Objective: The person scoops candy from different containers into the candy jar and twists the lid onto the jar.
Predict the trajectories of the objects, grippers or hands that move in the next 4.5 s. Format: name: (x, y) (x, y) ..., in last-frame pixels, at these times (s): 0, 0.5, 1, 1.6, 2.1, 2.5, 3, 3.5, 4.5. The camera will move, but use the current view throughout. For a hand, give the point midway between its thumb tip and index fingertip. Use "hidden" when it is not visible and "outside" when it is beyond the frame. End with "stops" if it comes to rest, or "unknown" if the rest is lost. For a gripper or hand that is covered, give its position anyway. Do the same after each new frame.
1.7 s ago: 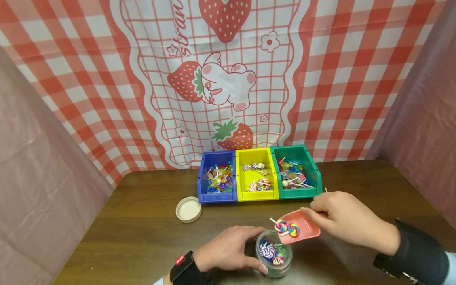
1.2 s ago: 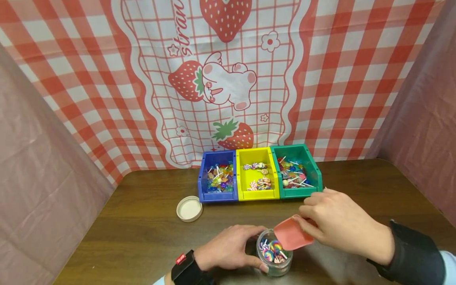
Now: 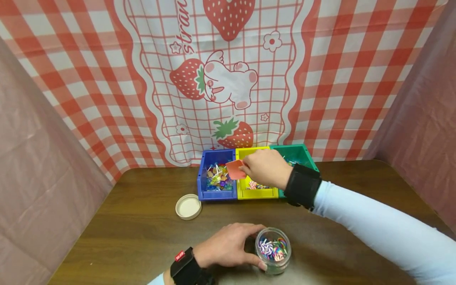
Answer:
pink plastic scoop: (236, 169) (222, 174) (225, 174) (232, 176) (235, 183) (238, 189) (238, 188) (238, 187) (233, 187)
blue candy bin: (217, 175) (217, 175) (219, 175) (228, 177) stops
yellow candy bin: (256, 177) (256, 177) (259, 162) (267, 161) (268, 169) stops
green candy bin: (297, 160) (297, 160) (297, 167) (307, 168) stops
left hand: (272, 247) (271, 247) (271, 247) (271, 247) (271, 247) (272, 247) (265, 242) (222, 205) (222, 199)
right hand: (250, 171) (231, 169) (234, 166) (237, 167) (234, 172) (237, 174) stops

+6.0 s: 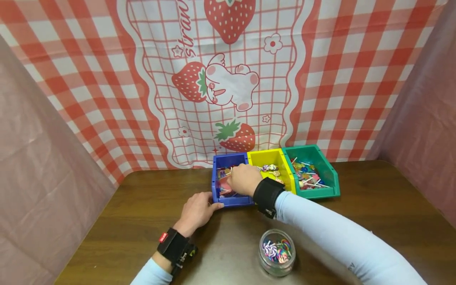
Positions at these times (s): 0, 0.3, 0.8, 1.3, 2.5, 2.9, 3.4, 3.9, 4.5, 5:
pink plastic scoop: (226, 186) (229, 183) (233, 177) (253, 183) (291, 221) (265, 180) (237, 170) (232, 174) (237, 183) (238, 187)
right hand: (238, 179) (241, 179) (250, 175) (271, 184) (314, 228) (283, 188) (249, 171) (240, 171) (241, 176) (243, 180)

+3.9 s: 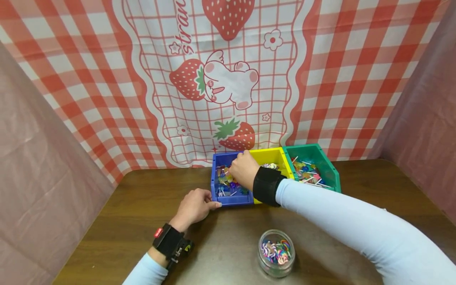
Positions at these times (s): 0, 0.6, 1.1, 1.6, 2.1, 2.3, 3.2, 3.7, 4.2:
pink plastic scoop: (231, 173) (237, 182) (237, 186) (226, 183) (228, 180) (230, 178) (232, 177) (236, 173) (242, 167)
pink, purple and green candies: hidden hidden hidden (224, 184) (225, 181) (226, 180) (226, 179) (229, 174) (234, 166)
right hand: (240, 171) (240, 176) (243, 180) (237, 178) (241, 177) (243, 177) (248, 174) (254, 173) (262, 168)

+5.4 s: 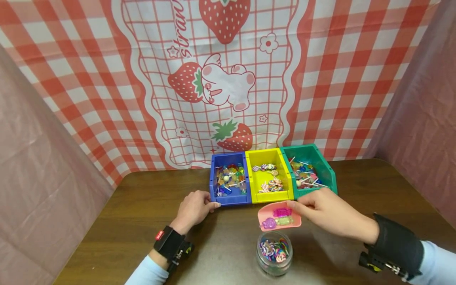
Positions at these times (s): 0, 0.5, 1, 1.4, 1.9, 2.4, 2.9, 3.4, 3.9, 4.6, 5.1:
pink plastic scoop: (280, 216) (292, 233) (293, 235) (292, 225) (257, 185) (238, 181) (235, 185) (228, 183) (226, 178) (230, 177) (233, 173)
pink, purple and green candies: (278, 219) (288, 237) (280, 243) (276, 248) stops
right hand: (298, 212) (308, 227) (310, 228) (309, 218) (270, 180) (243, 173) (244, 175) (240, 172) (236, 171) (247, 171) (253, 168)

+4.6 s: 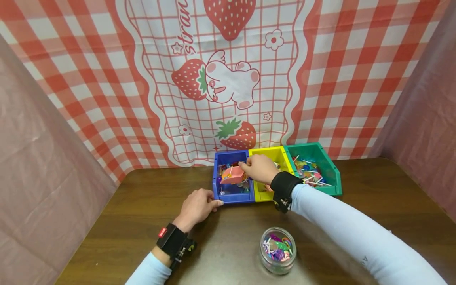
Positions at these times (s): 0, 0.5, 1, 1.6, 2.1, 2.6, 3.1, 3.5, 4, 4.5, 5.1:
pink plastic scoop: (234, 175) (237, 172) (262, 188) (293, 227) (295, 233) (288, 205) (254, 180) (241, 172) (240, 175) (239, 179) (233, 178)
orange and blue lollipops: (230, 176) (234, 172) (258, 190) (289, 229) (277, 249) stops
right hand: (250, 169) (256, 167) (280, 179) (307, 215) (311, 220) (305, 196) (265, 175) (247, 167) (238, 171) (243, 168) (244, 164)

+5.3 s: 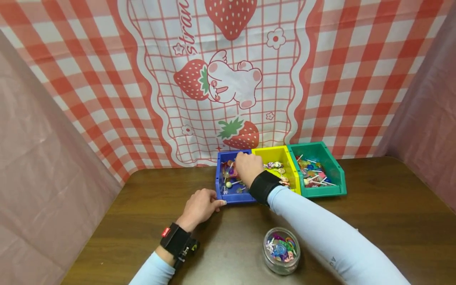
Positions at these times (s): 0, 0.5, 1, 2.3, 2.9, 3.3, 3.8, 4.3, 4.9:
pink plastic scoop: (235, 170) (233, 172) (237, 172) (285, 183) (291, 211) (293, 226) (295, 228) (298, 227) (306, 171)
purple and orange candies: hidden (231, 177) (232, 175) (284, 186) (292, 213) (293, 227) (283, 243) (281, 252) (281, 252)
right hand: (245, 161) (243, 162) (254, 164) (306, 176) (307, 196) (307, 206) (305, 211) (309, 209) (326, 181)

